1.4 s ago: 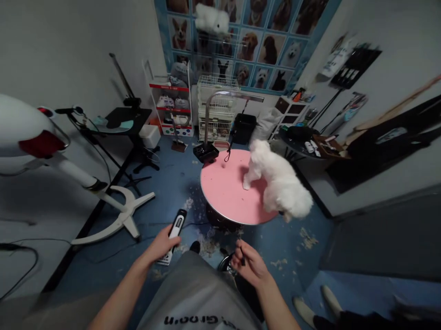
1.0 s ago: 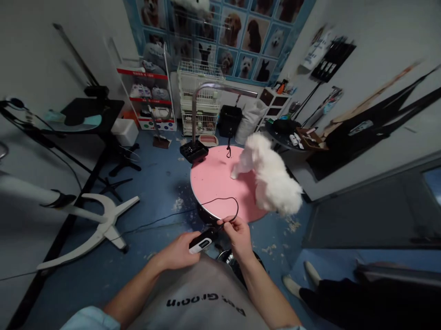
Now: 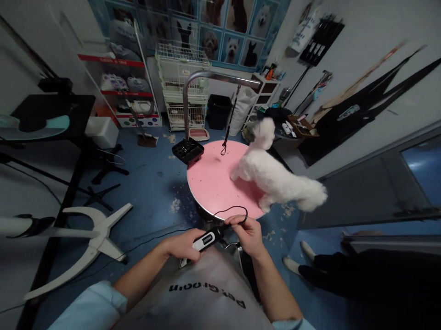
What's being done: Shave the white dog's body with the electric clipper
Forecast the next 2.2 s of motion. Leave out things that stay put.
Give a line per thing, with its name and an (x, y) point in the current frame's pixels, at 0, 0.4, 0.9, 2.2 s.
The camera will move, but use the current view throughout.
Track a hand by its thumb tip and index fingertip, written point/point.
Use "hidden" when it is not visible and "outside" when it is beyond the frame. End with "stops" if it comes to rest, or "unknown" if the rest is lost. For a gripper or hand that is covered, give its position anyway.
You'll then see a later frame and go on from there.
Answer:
black and white electric clipper: (203, 242) (203, 237) (204, 237) (245, 247)
black power cord: (231, 208) (236, 213) (243, 219) (231, 203)
left hand: (197, 257)/(201, 250) (195, 251)/(199, 244) (197, 246)/(203, 242) (230, 240)/(236, 225)
right hand: (232, 221)/(228, 225) (231, 220)/(229, 224) (232, 220)/(232, 220) (241, 235)/(238, 238)

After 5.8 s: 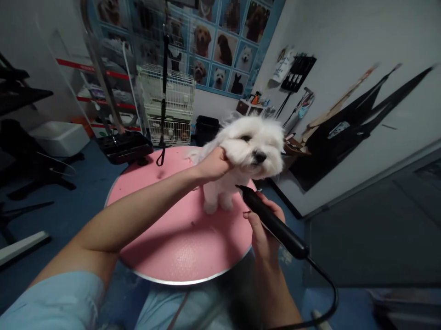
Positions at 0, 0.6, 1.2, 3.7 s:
black and white electric clipper: (272, 223) (241, 228) (216, 292) (238, 217)
black power cord: (333, 301) (162, 260) (124, 267) outside
fluffy white dog: (238, 158) (249, 148) (227, 168) (159, 138)
left hand: (241, 165)/(247, 155) (244, 166)/(247, 161) (205, 164)/(199, 156) (197, 159)/(190, 163)
right hand: (250, 213)/(262, 204) (242, 228)/(230, 229) outside/(211, 274) (209, 202)/(229, 191)

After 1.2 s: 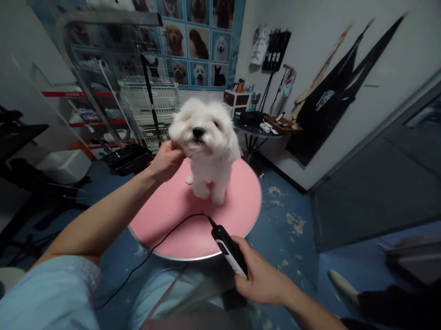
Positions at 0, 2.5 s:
black and white electric clipper: (231, 252) (228, 186)
black power cord: (155, 247) (276, 238)
fluffy white dog: (208, 148) (189, 146)
right hand: (241, 279)/(224, 240) (206, 181)/(219, 170)

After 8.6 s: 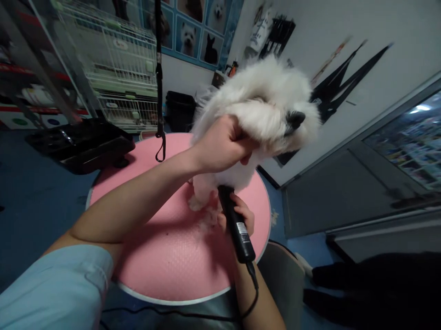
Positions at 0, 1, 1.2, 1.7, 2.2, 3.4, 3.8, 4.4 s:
black and white electric clipper: (236, 225) (236, 214) (303, 203) (297, 166) (274, 220) (279, 170) (277, 164) (274, 171)
black power cord: (200, 315) (257, 265) (403, 248) (430, 186) (317, 267) (262, 239) (250, 224) (248, 228)
fluffy white dog: (245, 133) (254, 129) (251, 131) (243, 137) (246, 140) (250, 139) (253, 139) (254, 134)
left hand: (260, 145)/(247, 151) (255, 144)/(248, 150) (257, 146)/(252, 151) (261, 142)/(262, 145) (257, 143)/(247, 148) (270, 134)/(243, 153) (277, 134)/(244, 153) (275, 127)/(251, 148)
right hand: (219, 214)/(233, 208) (222, 205)/(232, 203) (267, 195)/(287, 183) (251, 165)/(270, 155) (243, 206)/(250, 203) (252, 176)/(263, 169) (248, 167)/(258, 159) (244, 169)/(256, 166)

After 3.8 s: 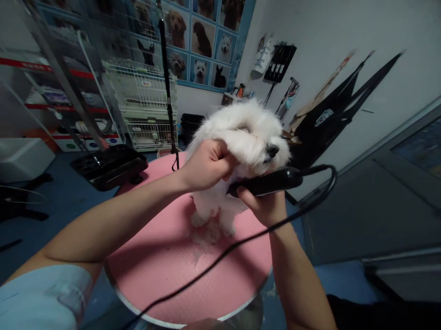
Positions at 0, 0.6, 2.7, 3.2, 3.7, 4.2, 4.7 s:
black and white electric clipper: (265, 183) (262, 191) (282, 195) (253, 204) (252, 250) (231, 241) (241, 227)
black power cord: (238, 244) (234, 248) (382, 298) (195, 271) (297, 321) outside (257, 294)
left hand: (252, 159)/(226, 176) (253, 152)/(233, 171) (250, 157)/(228, 176) (240, 157)/(227, 175) (245, 153)/(227, 170) (246, 153)/(221, 170) (231, 160)/(220, 176)
right hand: (238, 186)/(247, 178) (233, 189)/(245, 185) (251, 200)/(266, 187) (238, 210)/(244, 199) (228, 235)/(242, 228) (216, 232)/(223, 224) (229, 224)/(235, 216)

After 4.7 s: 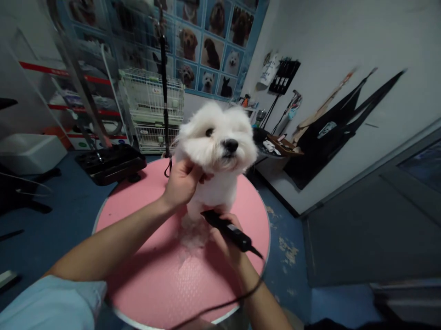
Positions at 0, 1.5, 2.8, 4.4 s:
black and white electric clipper: (227, 230) (249, 173) (251, 185) (226, 180)
black power cord: (234, 301) (178, 263) (170, 259) hidden
left hand: (215, 160)/(207, 175) (222, 157)/(215, 159) (217, 149)/(213, 153) (254, 154)/(257, 139)
right hand: (216, 227)/(222, 218) (228, 191)/(237, 190) (232, 195)/(238, 191) (213, 173)/(226, 175)

